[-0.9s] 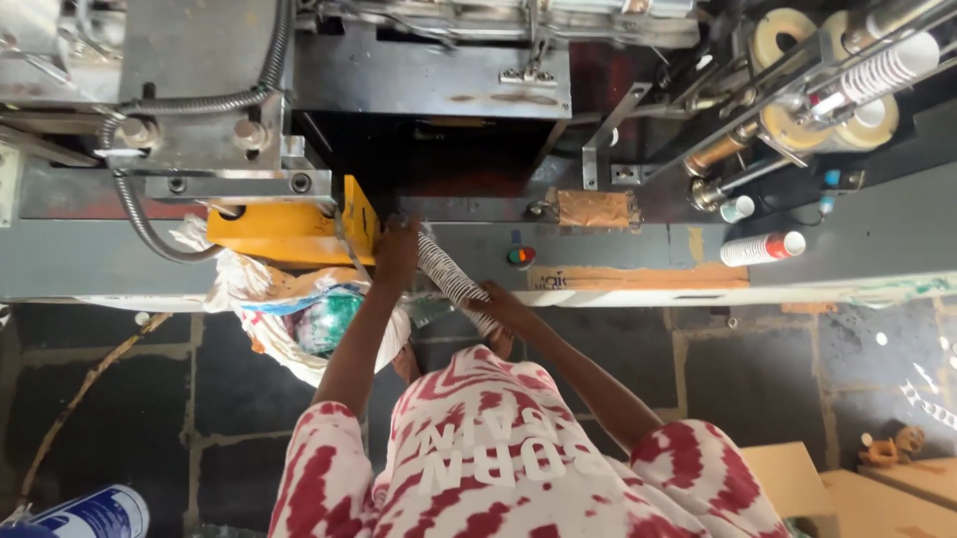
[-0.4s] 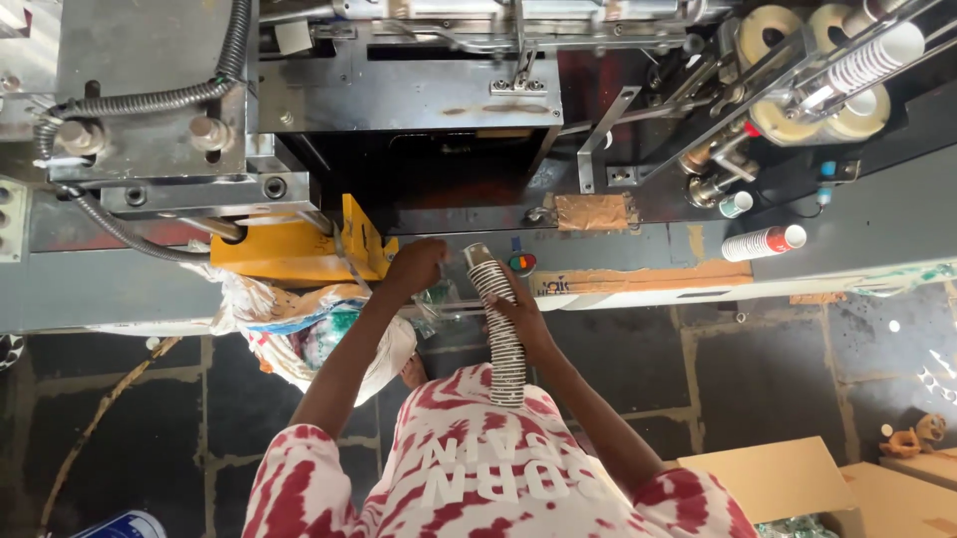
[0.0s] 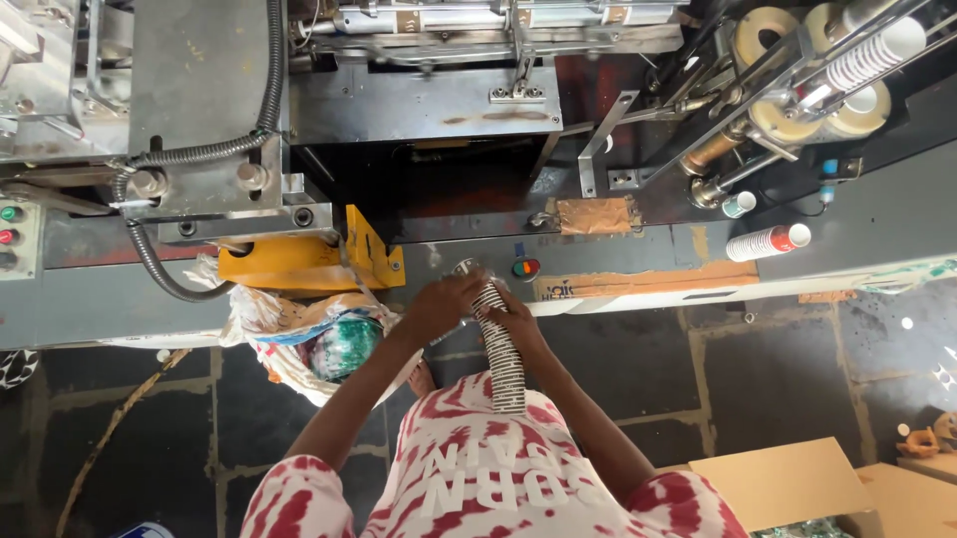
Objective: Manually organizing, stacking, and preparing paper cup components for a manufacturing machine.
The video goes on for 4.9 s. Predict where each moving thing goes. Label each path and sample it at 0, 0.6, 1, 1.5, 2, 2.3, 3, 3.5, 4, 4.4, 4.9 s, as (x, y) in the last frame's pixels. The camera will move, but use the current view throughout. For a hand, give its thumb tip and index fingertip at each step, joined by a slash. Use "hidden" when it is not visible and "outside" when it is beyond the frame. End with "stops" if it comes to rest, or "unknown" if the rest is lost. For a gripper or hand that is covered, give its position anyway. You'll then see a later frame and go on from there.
stack of patterned paper cups: (499, 342) (503, 363) (506, 360) (522, 323) (495, 340) (519, 355) (509, 339) (536, 339) (556, 351) (568, 360) (664, 363)
clear plastic sleeve with green print: (456, 311) (462, 339) (511, 348) (523, 314) (517, 321) (522, 341) (510, 332) (538, 330) (557, 346) (569, 357) (670, 363)
left hand: (462, 300)/(481, 279) (493, 377)/(510, 340) (494, 337)/(513, 327) (515, 333)/(513, 320) (499, 322)/(500, 315) (509, 349)/(524, 338) (509, 319)/(503, 332) (542, 334)/(539, 331) (546, 362)/(555, 350) (579, 344)/(579, 346) (645, 324)/(638, 322)
right hand: (484, 308)/(486, 285) (497, 360)/(498, 339) (501, 366)/(488, 349) (546, 303)/(546, 318) (537, 327)/(518, 313) (521, 304)/(515, 307) (523, 326)/(519, 333) (545, 338)/(544, 321) (571, 357)/(581, 336) (575, 357)/(570, 343) (651, 380)/(647, 369)

